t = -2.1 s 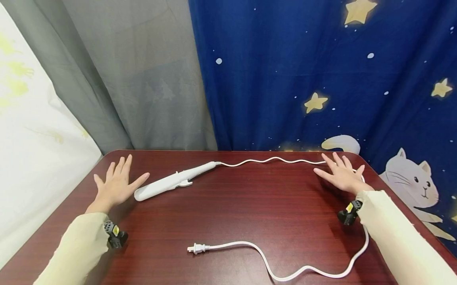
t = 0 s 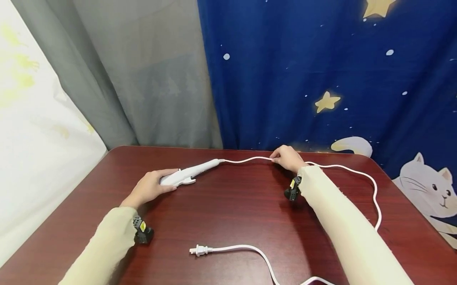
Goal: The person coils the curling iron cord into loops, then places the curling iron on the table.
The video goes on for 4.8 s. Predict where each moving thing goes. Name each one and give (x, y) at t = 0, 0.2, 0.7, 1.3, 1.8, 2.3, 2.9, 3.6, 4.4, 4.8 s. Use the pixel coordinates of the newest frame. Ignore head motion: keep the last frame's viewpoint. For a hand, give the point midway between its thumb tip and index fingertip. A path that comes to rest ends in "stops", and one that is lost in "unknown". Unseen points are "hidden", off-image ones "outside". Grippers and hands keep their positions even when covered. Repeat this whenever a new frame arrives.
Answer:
white curling iron with cord: (185, 174) (185, 169) (193, 157) (212, 147) (237, 173) (242, 204) (238, 196) (225, 170) (211, 156) (226, 178)
left hand: (172, 179) (172, 175) (178, 162) (196, 155) (217, 179) (222, 204) (219, 199) (210, 178) (195, 168) (206, 188)
right hand: (267, 159) (269, 154) (285, 154) (305, 186) (279, 206) (267, 192) (273, 174) (275, 165) (295, 188) (287, 193)

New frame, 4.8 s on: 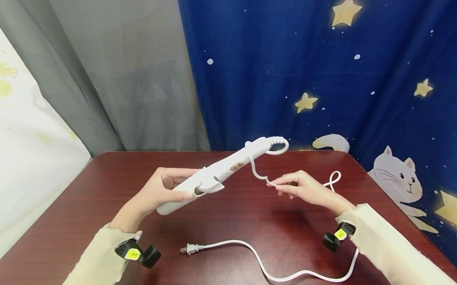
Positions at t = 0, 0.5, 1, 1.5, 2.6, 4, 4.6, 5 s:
white curling iron with cord: (212, 175) (222, 205) (222, 218) (224, 219) (220, 188) (212, 169) (205, 158) (223, 177)
left hand: (193, 185) (199, 208) (201, 221) (206, 221) (208, 193) (201, 175) (191, 168) (203, 188)
right hand: (270, 187) (262, 181) (256, 165) (259, 150) (259, 146) (251, 172) (274, 176) (279, 173)

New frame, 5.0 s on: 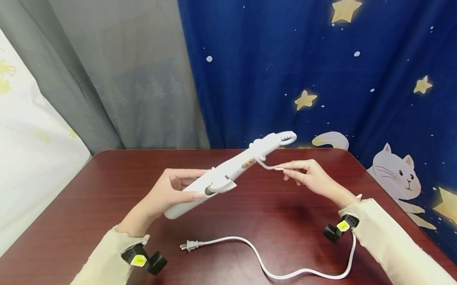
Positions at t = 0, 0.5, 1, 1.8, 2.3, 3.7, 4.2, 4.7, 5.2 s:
white curling iron with cord: (222, 174) (232, 209) (234, 220) (230, 192) (223, 170) (229, 185) (232, 208) (231, 222) (228, 215)
left hand: (202, 185) (210, 212) (215, 221) (216, 198) (212, 178) (209, 194) (210, 212) (211, 223) (211, 218)
right hand: (278, 170) (270, 168) (263, 158) (267, 159) (272, 168) (273, 175) (257, 173) (254, 171) (259, 165)

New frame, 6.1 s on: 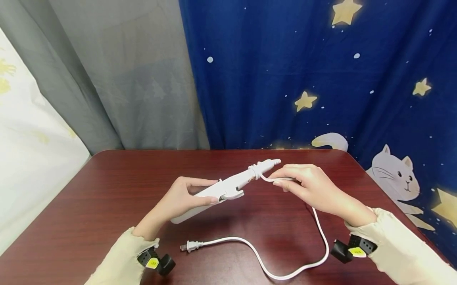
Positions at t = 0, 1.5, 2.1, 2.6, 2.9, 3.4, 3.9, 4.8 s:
white curling iron with cord: (226, 188) (209, 158) (231, 195) (234, 218) (235, 227) (239, 226) (232, 211) (224, 172)
left hand: (213, 192) (194, 169) (210, 200) (212, 220) (215, 225) (221, 226) (220, 213) (210, 177)
right hand: (269, 182) (281, 201) (275, 185) (262, 173) (260, 168) (263, 162) (263, 168) (271, 182)

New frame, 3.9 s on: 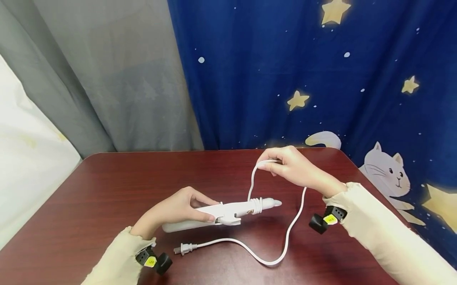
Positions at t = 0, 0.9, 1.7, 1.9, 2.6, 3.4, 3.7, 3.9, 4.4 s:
white curling iron with cord: (225, 212) (217, 173) (232, 194) (233, 199) (235, 223) (229, 218) (228, 207) (229, 203) (211, 173)
left hand: (213, 214) (203, 178) (213, 200) (213, 205) (216, 224) (214, 219) (215, 210) (216, 205) (198, 179)
right hand: (255, 168) (263, 182) (268, 184) (265, 185) (249, 188) (253, 193) (251, 193) (252, 191) (254, 173)

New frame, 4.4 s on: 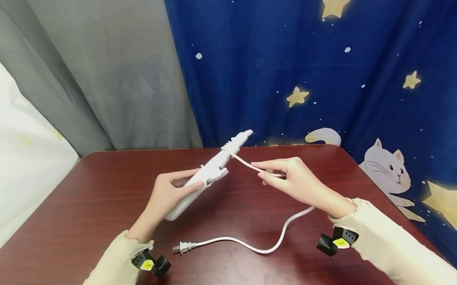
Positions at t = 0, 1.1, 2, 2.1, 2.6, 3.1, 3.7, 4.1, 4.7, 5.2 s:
white curling iron with cord: (209, 172) (234, 200) (233, 235) (233, 236) (233, 223) (227, 206) (223, 185) (218, 172) (220, 178) (236, 220)
left hand: (197, 178) (212, 205) (213, 234) (213, 234) (218, 224) (213, 208) (210, 189) (201, 180) (202, 189) (213, 221)

